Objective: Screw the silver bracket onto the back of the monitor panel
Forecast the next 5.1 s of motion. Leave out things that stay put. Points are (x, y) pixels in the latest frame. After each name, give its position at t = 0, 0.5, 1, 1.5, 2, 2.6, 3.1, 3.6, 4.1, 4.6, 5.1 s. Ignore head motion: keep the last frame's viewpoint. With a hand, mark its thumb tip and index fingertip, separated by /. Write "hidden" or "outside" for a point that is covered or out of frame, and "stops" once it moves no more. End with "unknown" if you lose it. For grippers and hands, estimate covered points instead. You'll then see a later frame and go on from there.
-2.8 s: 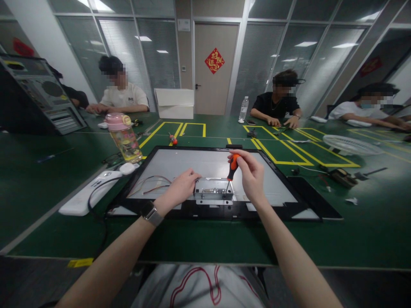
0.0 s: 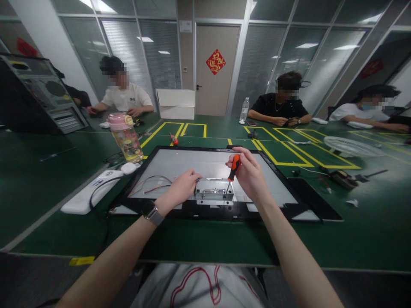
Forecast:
right hand: (240, 155)/(234, 154) (239, 155)/(231, 157) (236, 157)/(232, 160) (234, 158)/(231, 159) (235, 158)/(231, 157) (231, 160)/(232, 160) (234, 160)/(229, 157) (235, 159)/(228, 153) (232, 160)/(229, 157) (238, 155)/(231, 153) (238, 156)/(229, 151)

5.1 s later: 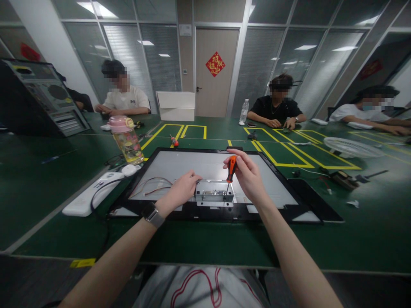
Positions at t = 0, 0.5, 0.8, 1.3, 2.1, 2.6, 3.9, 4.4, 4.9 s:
orange and black screwdriver: (231, 175) (229, 175) (228, 175) (219, 175) (213, 175) stops
right hand: (237, 157)/(228, 153) (232, 164)/(226, 156) (228, 168)/(225, 156) (224, 166)/(226, 155) (219, 170)/(216, 157) (212, 171)/(212, 161) (224, 163)/(215, 159) (214, 171)/(214, 165) (224, 165)/(218, 164)

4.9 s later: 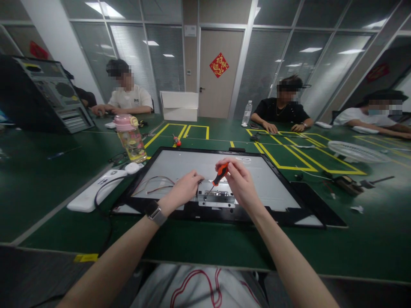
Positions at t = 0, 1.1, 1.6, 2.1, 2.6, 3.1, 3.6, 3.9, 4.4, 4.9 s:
right hand: (228, 165)/(222, 164) (223, 168)/(220, 160) (225, 167)/(217, 163) (218, 171)/(221, 166) (223, 168)/(219, 164) (226, 167)/(221, 166) (224, 168)/(220, 167) (226, 167)/(220, 164) (223, 171)/(220, 165) (222, 171)/(221, 168)

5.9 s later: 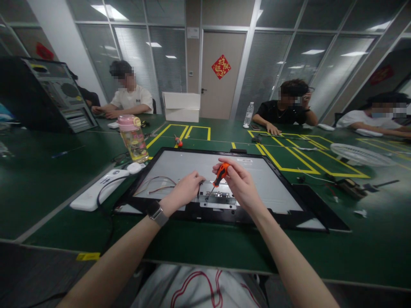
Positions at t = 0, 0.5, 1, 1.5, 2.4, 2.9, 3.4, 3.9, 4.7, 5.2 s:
right hand: (228, 167)/(219, 160) (222, 170)/(222, 163) (224, 169)/(222, 160) (224, 169)/(221, 161) (226, 169)/(220, 160) (226, 168)/(224, 162) (226, 169)/(222, 164) (226, 169)/(224, 167) (229, 166)/(223, 160) (228, 167)/(222, 158)

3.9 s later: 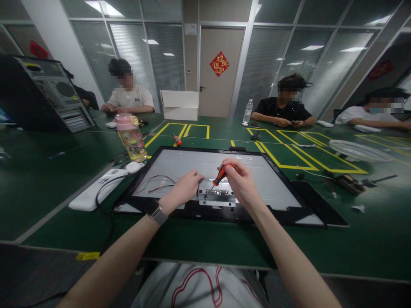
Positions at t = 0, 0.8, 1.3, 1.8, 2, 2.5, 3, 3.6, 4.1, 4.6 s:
right hand: (225, 167)/(223, 165) (227, 164)/(221, 158) (226, 165)/(220, 156) (227, 165)/(222, 158) stops

